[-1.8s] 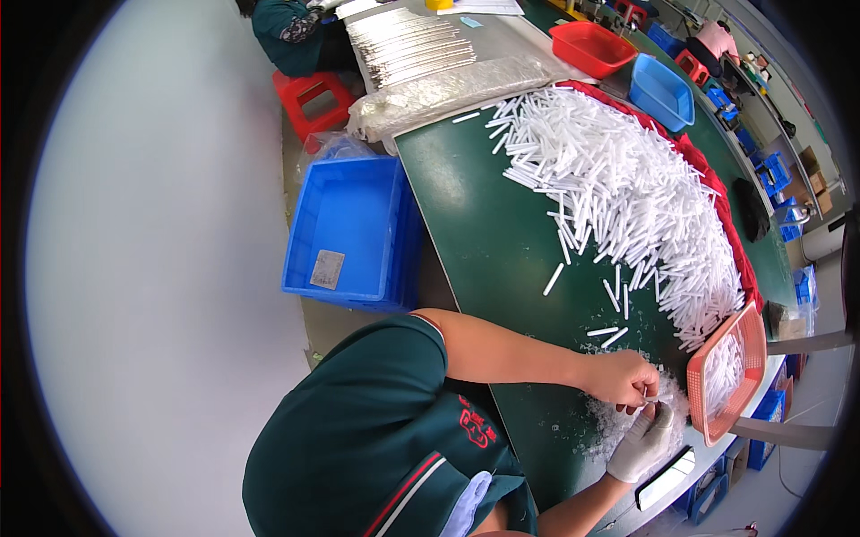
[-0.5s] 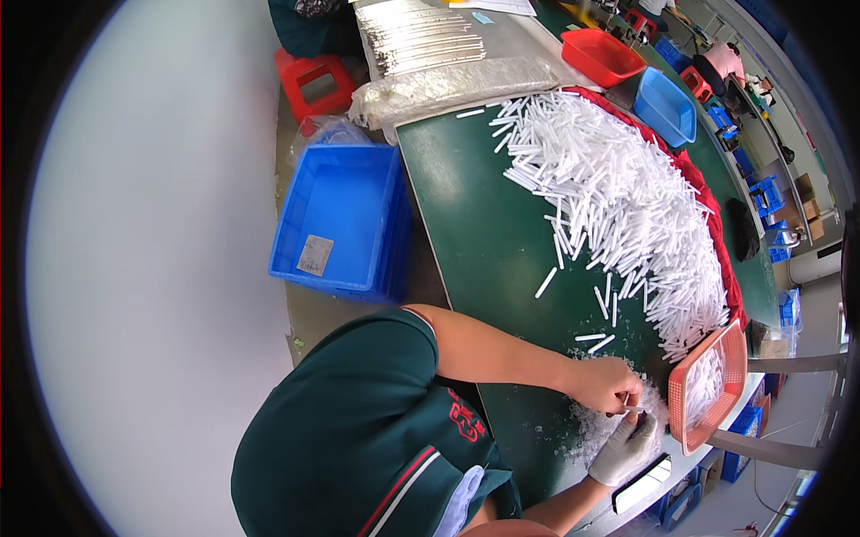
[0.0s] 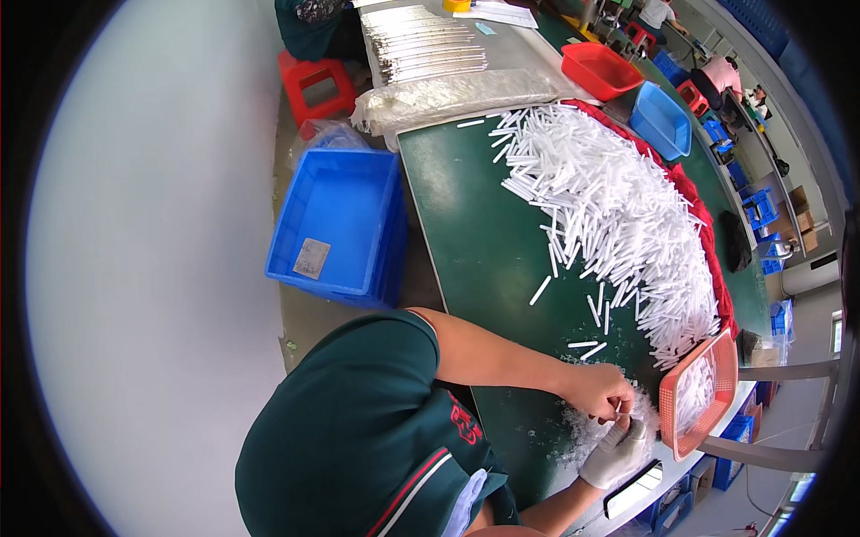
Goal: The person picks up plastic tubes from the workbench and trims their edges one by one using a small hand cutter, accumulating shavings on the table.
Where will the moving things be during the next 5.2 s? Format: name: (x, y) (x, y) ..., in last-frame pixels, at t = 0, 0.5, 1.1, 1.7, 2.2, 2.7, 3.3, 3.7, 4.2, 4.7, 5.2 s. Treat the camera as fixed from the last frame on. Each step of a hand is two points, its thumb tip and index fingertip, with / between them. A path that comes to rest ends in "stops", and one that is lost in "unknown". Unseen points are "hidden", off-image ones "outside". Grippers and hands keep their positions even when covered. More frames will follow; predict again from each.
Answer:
red and black hand cutter: hidden hidden (624, 421) (622, 417) (621, 411) (611, 413) (626, 421) (614, 443) (607, 423) (601, 422) (616, 411)
white plastic tube: (619, 409) (617, 408) (627, 398) (622, 402) (625, 402) (628, 382) (606, 407) (604, 403) (601, 399) (587, 391) (613, 368)
left hand: (611, 417)/(617, 415) (610, 418)/(618, 415) (613, 401)/(620, 403) (612, 403)/(616, 407) (613, 403)/(616, 412) (619, 384)/(619, 389) (601, 401)/(608, 403) (603, 392)/(620, 391) (601, 395)/(604, 391) (578, 380)/(587, 379) (618, 368)/(615, 375)
right hand: (626, 414)/(624, 421) (625, 416)/(614, 422) (618, 418)/(627, 419) (614, 414)/(619, 419) (617, 409)/(619, 418) (605, 409)/(603, 416) (622, 413)/(625, 410) (641, 417)/(637, 416) (603, 413)/(600, 418) (583, 406)/(585, 411) (607, 389)/(606, 396)

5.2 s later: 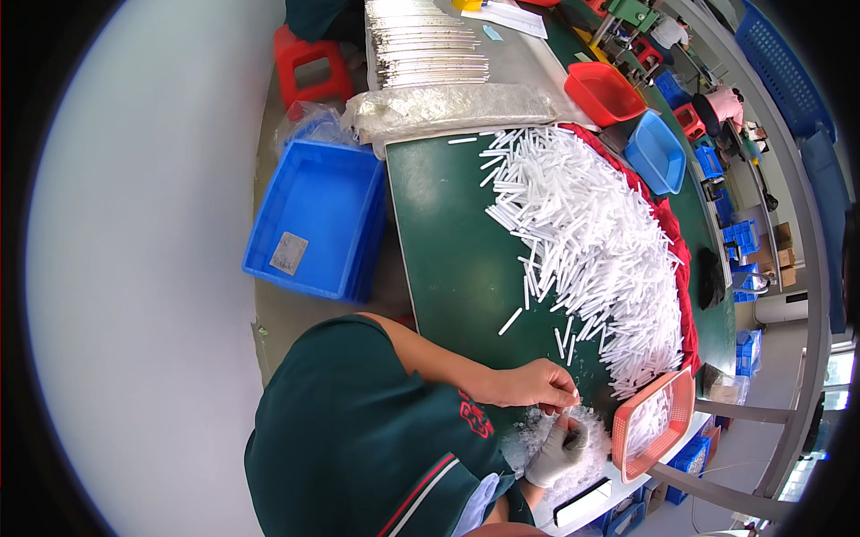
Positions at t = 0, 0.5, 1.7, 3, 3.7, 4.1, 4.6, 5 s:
red and black hand cutter: (570, 436) (559, 426) (536, 441) (537, 442) (536, 458) (524, 450) (520, 449) (518, 454)
left hand: (576, 401)/(572, 406) (574, 387)/(572, 387) (562, 413)/(559, 417) (554, 408)/(551, 416) (515, 323)/(518, 312) (509, 324)/(517, 316) outside/(460, 492) outside/(477, 533)
right hand: (564, 416)/(562, 422) (550, 407)/(551, 415) (548, 414)/(545, 416) (543, 420)/(537, 422) (556, 431)/(548, 432) (542, 424)/(532, 422) stops

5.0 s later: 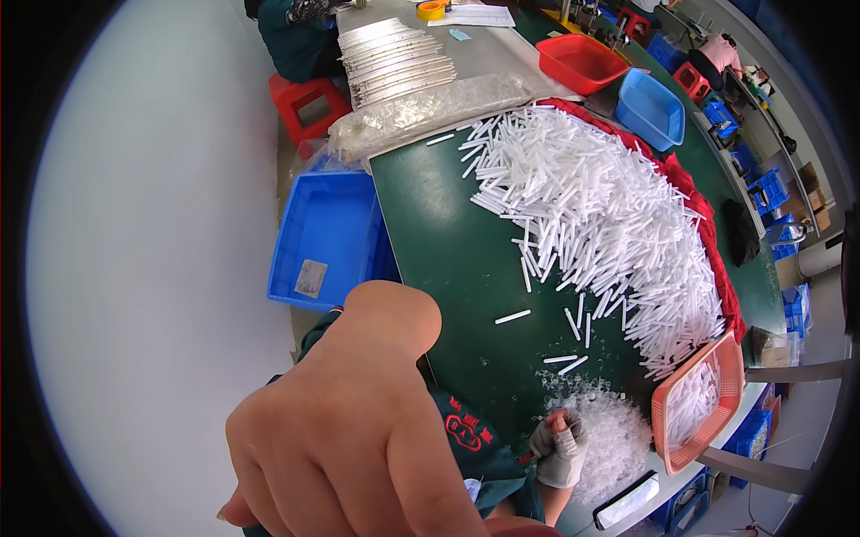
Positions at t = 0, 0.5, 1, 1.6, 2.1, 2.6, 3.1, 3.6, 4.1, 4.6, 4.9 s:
red and black hand cutter: (537, 450) (539, 448) (537, 448) (530, 447) (517, 429) (505, 412) (592, 430) (560, 443) (521, 432) (545, 460) (597, 424)
white plastic tube: (560, 358) (560, 358) (560, 358) (560, 358) (560, 358) (560, 358) (560, 358) (565, 351) (570, 342) (579, 366) (574, 384)
left hand: outside/(347, 498) outside/(327, 511) (207, 530)/(312, 494) (191, 501)/(285, 476) (187, 436)/(295, 449) (191, 430)/(306, 437) (483, 313)/(489, 333) (551, 352)/(562, 346) (565, 347)/(580, 335) (571, 374)/(590, 362) (563, 390)/(577, 383)
right hand: (562, 417)/(552, 420) (561, 418)/(551, 420) (560, 418)/(550, 420) (548, 429)/(544, 425) (515, 409)/(514, 412) (488, 400)/(490, 403) (618, 426)/(592, 424) (579, 434)/(550, 440) (524, 418)/(497, 423) (537, 450)/(517, 450) (583, 421)/(595, 413)

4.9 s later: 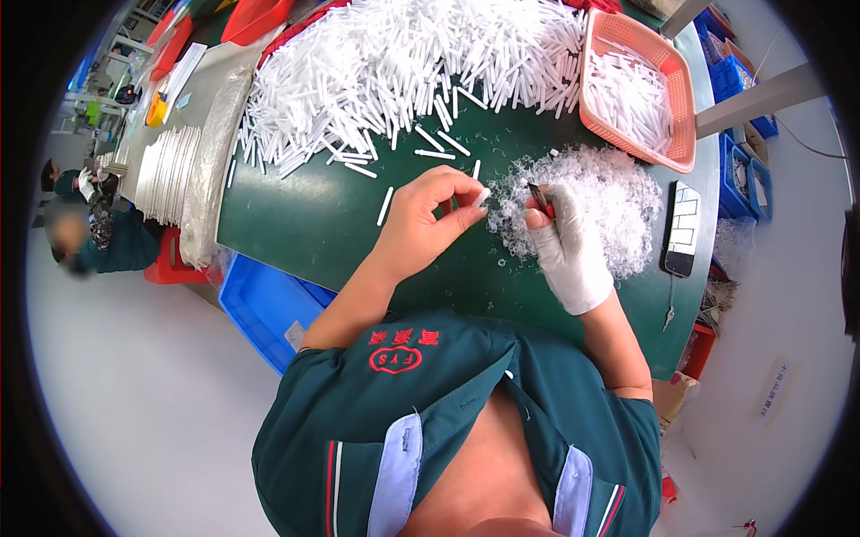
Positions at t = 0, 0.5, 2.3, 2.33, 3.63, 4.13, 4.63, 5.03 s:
red and black hand cutter: (544, 205) (530, 229) (545, 218) (546, 216) (515, 240) (551, 202) (552, 242) (547, 242)
white plastic tube: (481, 197) (504, 216) (505, 214) (505, 214) (500, 212) (500, 200) (500, 202) (492, 194)
left hand: (478, 213)/(481, 195) (489, 218)/(495, 207) (491, 230)/(497, 215) (491, 230)/(496, 215) (488, 223)/(495, 209) (483, 206)/(486, 196) (482, 199)/(482, 191) (467, 185)/(470, 178)
right hand: (525, 217)/(534, 199) (503, 231)/(524, 231) (510, 222)/(519, 216) (510, 222)/(520, 217) (493, 249)/(512, 246) (513, 198)/(514, 196) (534, 193)/(538, 214) (514, 200)/(512, 211)

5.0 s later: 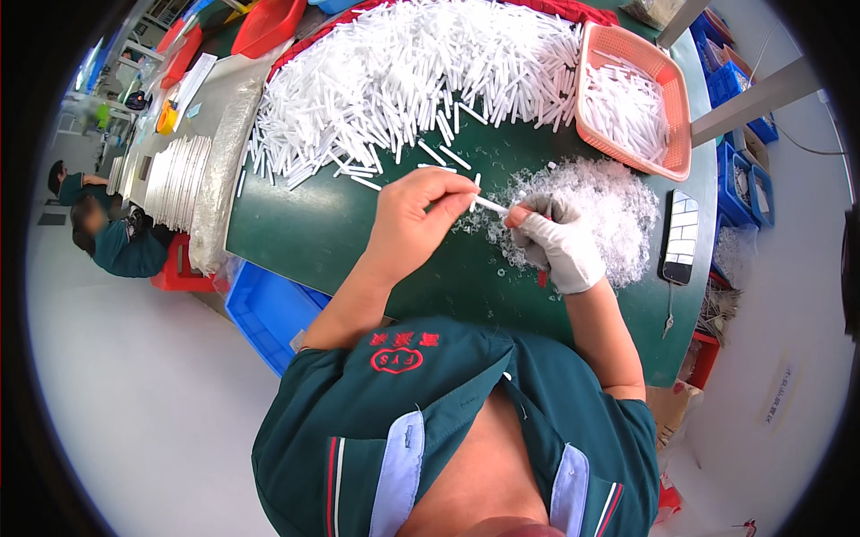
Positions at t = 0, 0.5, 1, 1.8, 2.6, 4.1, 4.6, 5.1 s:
red and black hand cutter: (544, 251) (538, 258) (612, 202) (511, 226) (509, 224) (515, 240) (510, 222) (509, 228)
white plastic tube: (389, 217) (389, 217) (420, 216) (484, 215) (491, 221) (497, 240) (476, 212) (488, 224)
left hand: (467, 197)/(469, 190) (477, 206)/(481, 199) (392, 202)/(388, 193) (479, 229)/(480, 217) (480, 230)/(481, 219) (496, 252)/(494, 242) (470, 223)/(471, 214) (480, 234)/(480, 223)
right hand: (511, 211)/(510, 222) (518, 204)/(513, 220) (627, 129)/(605, 129) (494, 228)/(510, 222) (486, 229)/(507, 221) (493, 247)/(511, 240) (491, 233)/(514, 231) (488, 232)/(509, 230)

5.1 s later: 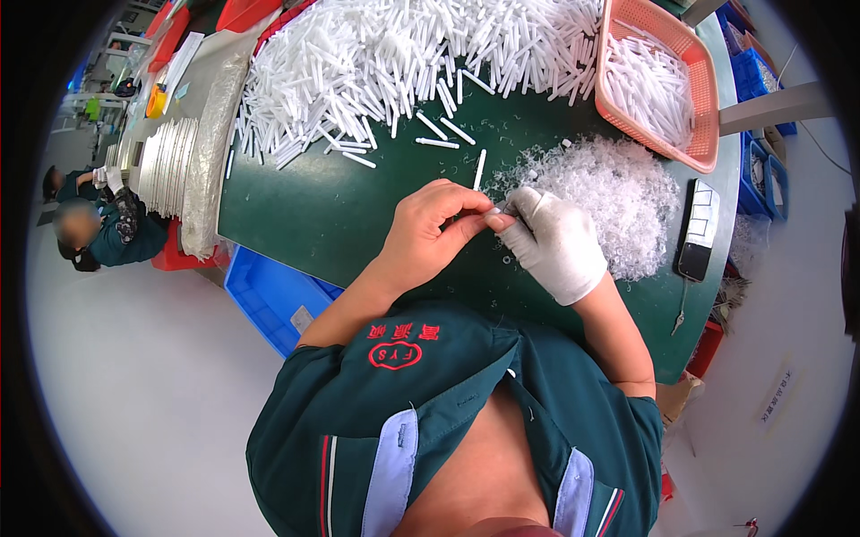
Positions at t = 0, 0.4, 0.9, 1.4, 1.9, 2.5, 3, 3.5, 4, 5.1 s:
red and black hand cutter: (516, 215) (528, 206) (570, 226) (558, 234) (555, 235) (547, 236) (542, 194) (524, 195) hidden (517, 196)
white plastic tube: (493, 211) (488, 208) (517, 179) (505, 182) (499, 174) (502, 168) (494, 196) (500, 215) (499, 212) (492, 210)
left hand: (484, 220)/(484, 208) (480, 218)/(481, 204) (464, 200)/(462, 191) (481, 198)/(478, 185) (471, 183)/(478, 179) (478, 178)/(479, 166) (491, 191)/(507, 197) (507, 208)/(519, 212) (499, 206)/(511, 208) (493, 208)/(514, 203)
right hand: (493, 219)/(516, 216) (504, 220)/(522, 215) (546, 174)/(547, 179) (538, 173)/(532, 186) (532, 178)/(528, 190) (536, 171)/(530, 189) (510, 198)/(533, 181) (509, 205)/(524, 188) (514, 198)/(529, 203) (507, 202)/(522, 193)

